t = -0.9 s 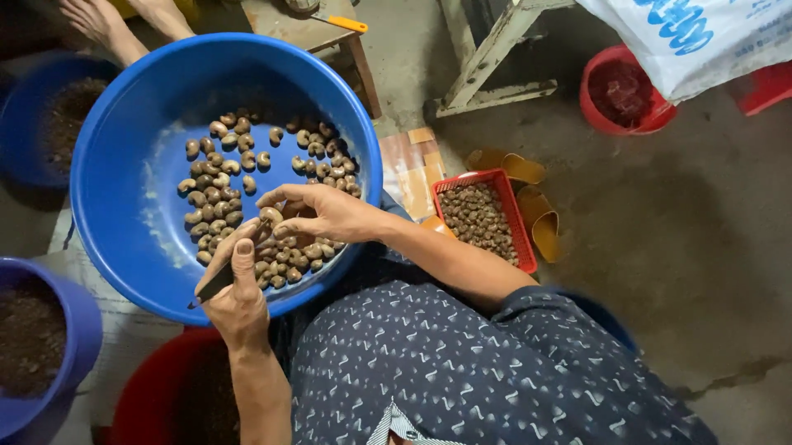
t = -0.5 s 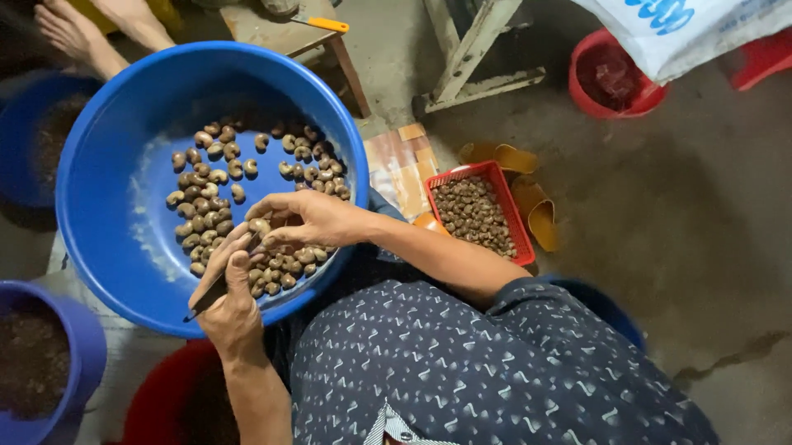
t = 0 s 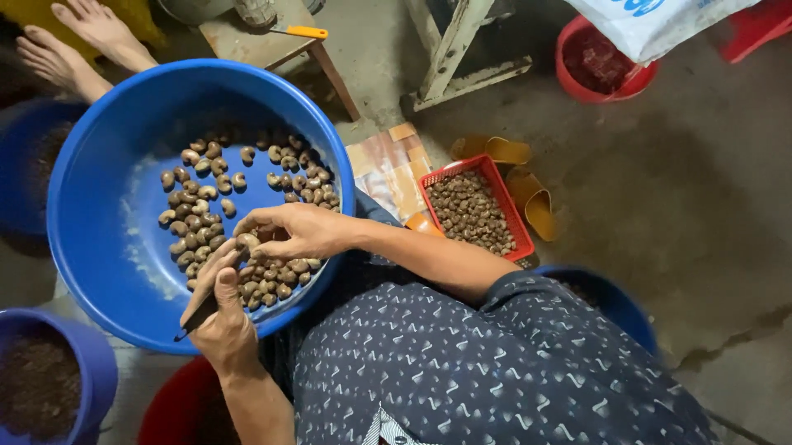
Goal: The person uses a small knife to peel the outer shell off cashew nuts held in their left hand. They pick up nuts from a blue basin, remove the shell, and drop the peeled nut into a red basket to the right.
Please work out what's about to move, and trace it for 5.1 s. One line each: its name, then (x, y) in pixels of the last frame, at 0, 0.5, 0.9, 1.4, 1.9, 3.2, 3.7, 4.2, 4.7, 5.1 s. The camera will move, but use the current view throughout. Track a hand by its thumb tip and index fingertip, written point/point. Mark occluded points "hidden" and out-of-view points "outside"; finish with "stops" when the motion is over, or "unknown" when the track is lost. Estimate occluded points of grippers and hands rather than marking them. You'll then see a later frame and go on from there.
left hand: (223, 270)/(230, 254) (231, 269)/(233, 254) (219, 270)/(230, 252) (243, 267)/(246, 256) (232, 266)/(238, 249) (227, 274)/(236, 258) (226, 275)/(233, 256) (227, 275)/(232, 259) (234, 273)/(236, 258) (233, 273)/(233, 256)
right hand: (259, 244)/(239, 229) (268, 247)/(243, 235) (266, 246)/(245, 231) (262, 256)/(241, 235) (261, 256)/(240, 235) (262, 257)/(258, 237) (261, 254)/(255, 237) stops

